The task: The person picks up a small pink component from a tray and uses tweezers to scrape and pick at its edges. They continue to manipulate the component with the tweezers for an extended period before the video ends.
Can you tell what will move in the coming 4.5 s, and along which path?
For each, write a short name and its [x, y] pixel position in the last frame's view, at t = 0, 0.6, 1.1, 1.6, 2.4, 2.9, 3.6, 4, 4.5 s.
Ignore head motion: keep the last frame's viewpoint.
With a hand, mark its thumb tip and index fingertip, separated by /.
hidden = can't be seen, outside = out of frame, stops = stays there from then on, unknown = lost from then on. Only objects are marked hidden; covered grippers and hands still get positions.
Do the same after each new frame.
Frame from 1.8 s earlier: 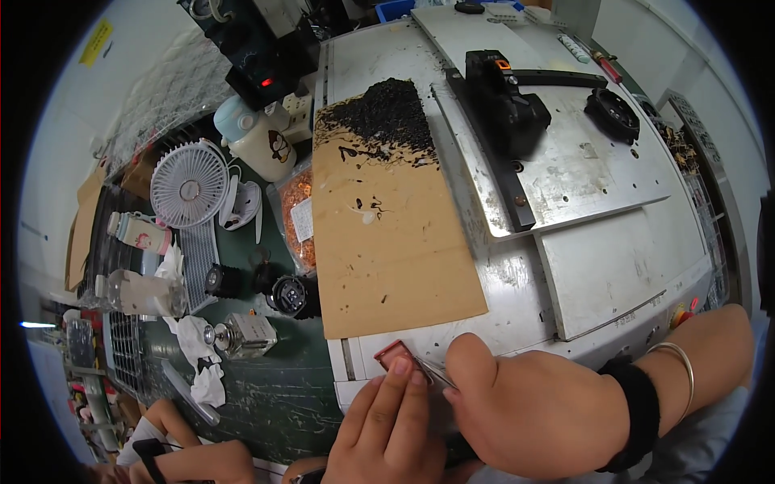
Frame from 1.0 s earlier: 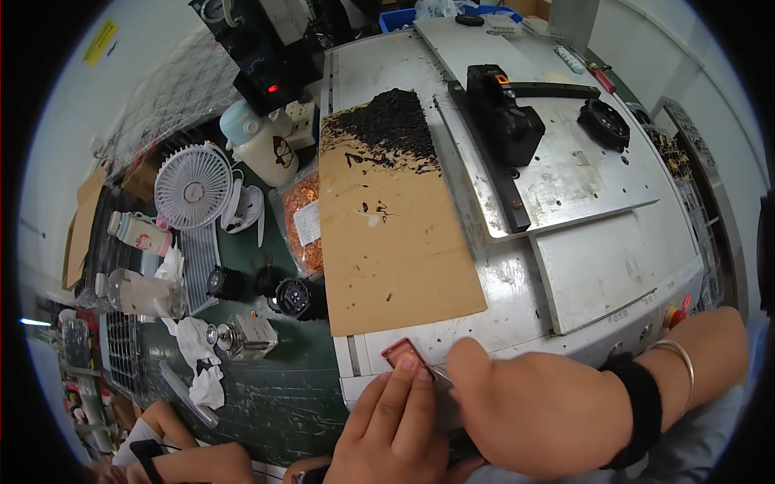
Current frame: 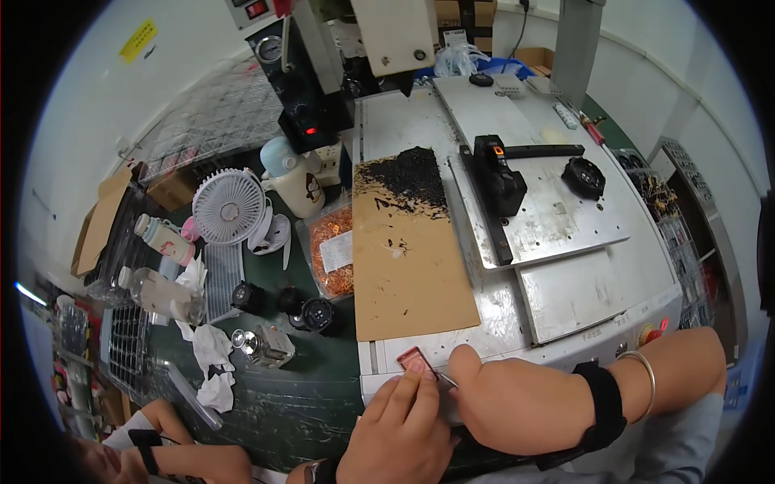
small pink rectangular component: [415, 362] [417, 360] [419, 366] [377, 410] [381, 423] [388, 424] [389, 428] [397, 435] [392, 429]
metal tweezers: [448, 380] [446, 376] [434, 310] [387, 334] [391, 395] [398, 394] [396, 390] [403, 417] [404, 397]
left hand: [446, 438]/[434, 403] [448, 447]/[438, 409] [424, 413]/[432, 403] [353, 420]/[314, 404] [370, 423]/[330, 421] [385, 433]/[327, 426] [377, 432]/[337, 436] [385, 434]/[349, 441] [381, 438]/[330, 437]
right hand: [460, 406]/[473, 382] [455, 398]/[468, 375] [443, 326]/[447, 305] [417, 389]/[376, 388] [433, 421]/[408, 414] [432, 431]/[412, 413] [430, 431]/[414, 421] [439, 442]/[422, 423] [443, 428]/[416, 416]

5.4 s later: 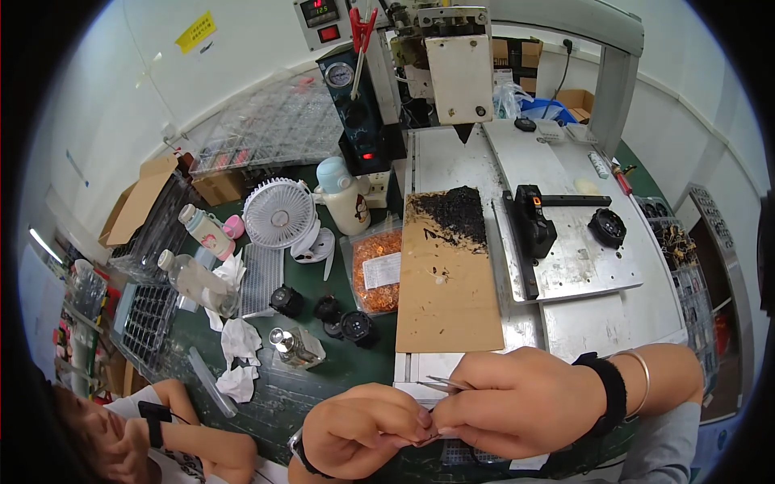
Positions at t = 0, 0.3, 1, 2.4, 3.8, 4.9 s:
small pink rectangular component: [427, 432] [429, 422] [428, 417] [444, 400] stops
metal tweezers: [448, 385] [459, 371] [457, 363] [457, 378] [458, 396] hidden
left hand: [415, 438]/[364, 433] [411, 434]/[358, 428] [410, 431]/[354, 425] [453, 416]/[439, 389] [448, 405]/[437, 386] [454, 414]/[439, 393]
right hand: [455, 435]/[441, 427] [465, 421]/[449, 417] [469, 410]/[450, 396] [503, 402]/[483, 379] [508, 429]/[492, 408] [479, 404]/[469, 382]

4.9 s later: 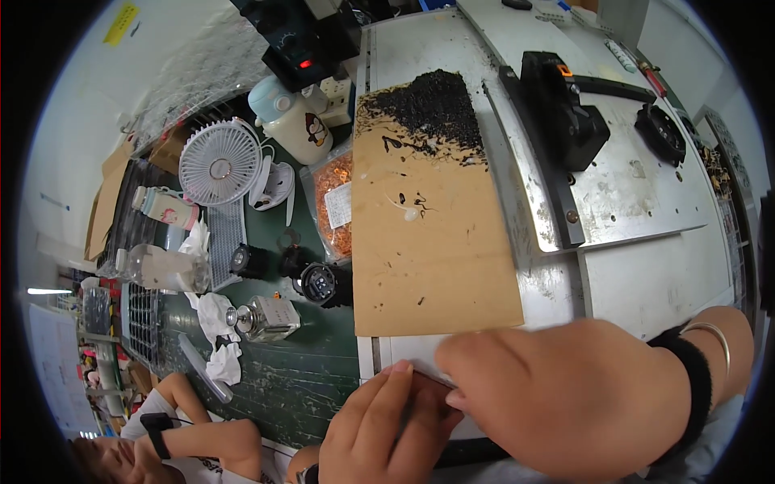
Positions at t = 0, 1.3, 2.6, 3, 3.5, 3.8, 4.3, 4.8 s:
small pink rectangular component: [430, 390] [417, 424] [402, 441] [398, 432] [395, 425] [378, 426] [423, 417] [416, 389]
metal tweezers: hidden [473, 389] [463, 404] [466, 399] [463, 399] [462, 402] [446, 422] [434, 400]
left hand: [451, 410]/[427, 388] [443, 439]/[337, 415] [421, 423]/[399, 434] [419, 422]/[396, 423] [395, 418]/[375, 412] [374, 424]/[371, 414] [420, 423]/[422, 403] [406, 404]/[399, 384]
right hand: [482, 414]/[466, 386] [457, 419]/[450, 401] [426, 450]/[394, 424] [430, 433]/[389, 422] [432, 422]/[411, 411] [433, 415]/[402, 382] [451, 429]/[428, 404] [494, 379]/[474, 359]

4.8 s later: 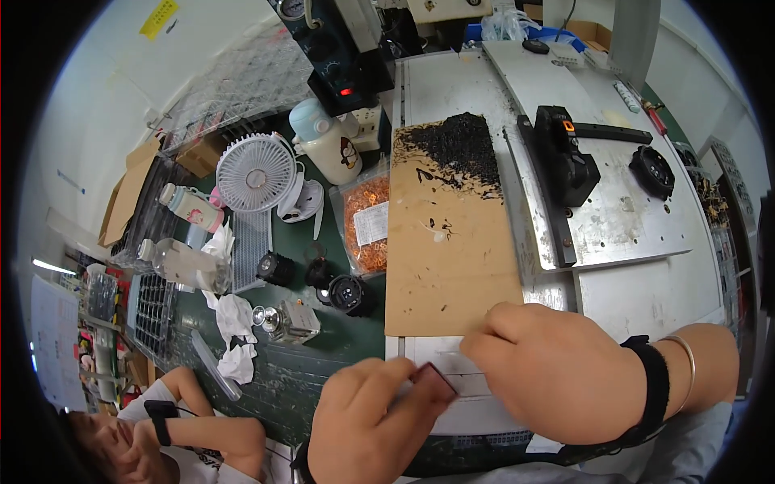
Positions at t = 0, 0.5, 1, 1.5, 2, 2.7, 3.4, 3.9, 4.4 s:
small pink rectangular component: [434, 384] [432, 387] [415, 383] [407, 383] [408, 381] [407, 382] [411, 383] [409, 384] [424, 381]
metal tweezers: [452, 387] [443, 372] [437, 370] hidden hidden hidden hidden hidden [449, 378]
left hand: [422, 399]/[420, 377] [427, 419]/[432, 392] [427, 426]/[439, 403] [429, 431]/[436, 413] [425, 427]/[434, 413] [428, 430]/[437, 416] [429, 430]/[436, 413] [426, 429]/[435, 414] [429, 412]/[436, 396]
right hand: [502, 376]/[486, 357] [490, 398]/[479, 381] [477, 411]/[471, 394] [472, 413]/[460, 393] [463, 405]/[457, 389] [466, 408]/[457, 392] [469, 408]/[460, 392] [466, 410]/[457, 396] [471, 380]/[453, 358]

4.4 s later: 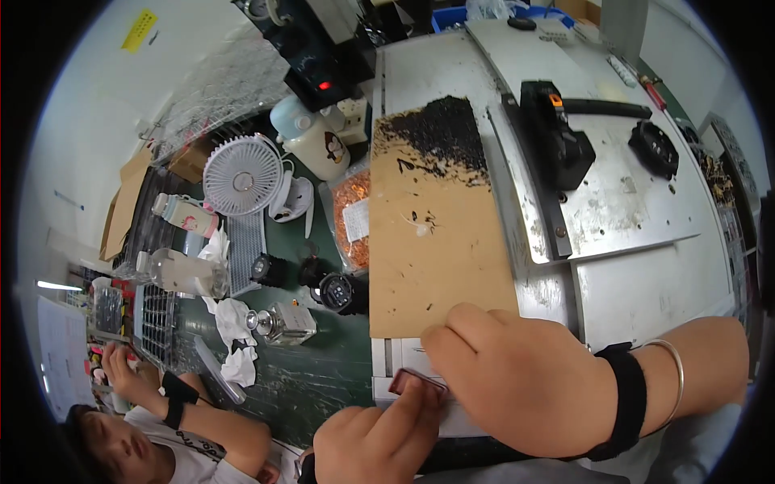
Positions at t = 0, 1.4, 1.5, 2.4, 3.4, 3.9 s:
small pink rectangular component: [415, 385] [401, 394] [398, 393] [410, 362] [442, 374] [436, 386]
metal tweezers: [438, 384] [464, 370] [463, 367] [519, 389] [453, 383] [434, 403]
left hand: [423, 416]/[428, 401] [395, 413]/[385, 349] [391, 413]/[378, 347] [413, 394]/[413, 378] [421, 410]/[435, 394] [419, 420]/[445, 405]
right hand: [462, 385]/[442, 363] [436, 392]/[438, 382] [438, 388]/[436, 379] [453, 340]/[430, 306] [458, 351]/[461, 344] [471, 399]/[471, 378]

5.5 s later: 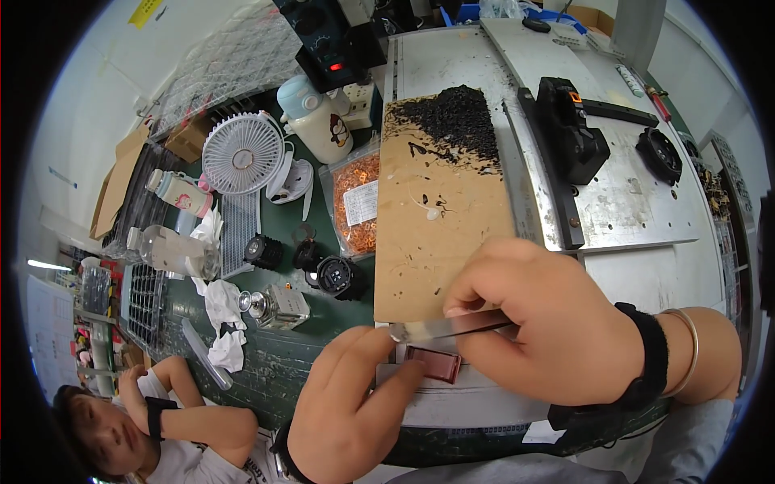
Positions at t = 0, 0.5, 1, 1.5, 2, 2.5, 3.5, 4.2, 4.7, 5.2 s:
small pink rectangular component: [432, 364] [424, 350] [415, 349] [412, 350] [403, 362] [341, 363] [352, 382] [347, 386] [358, 386] [398, 343]
metal tweezers: [454, 325] [523, 329] [522, 368] [500, 395] [485, 346] [419, 332] [420, 389] [454, 358] [454, 319] [454, 285]
left hand: [397, 397]/[417, 366] [431, 420]/[432, 360] [446, 416]/[419, 348] [445, 409]/[412, 351] [410, 396]/[406, 369] [374, 386]/[317, 352] [391, 404]/[304, 382] [387, 411]/[300, 373] [392, 409]/[326, 367] [419, 393]/[415, 371]
right hand: [465, 340]/[475, 321] [455, 338]/[447, 328] [473, 379]/[467, 370] [471, 401]/[454, 390] [488, 393]/[445, 382] [490, 368]/[412, 363] [468, 391]/[427, 386] [445, 382]/[429, 375] [442, 370]/[530, 388] [479, 310]/[450, 286]

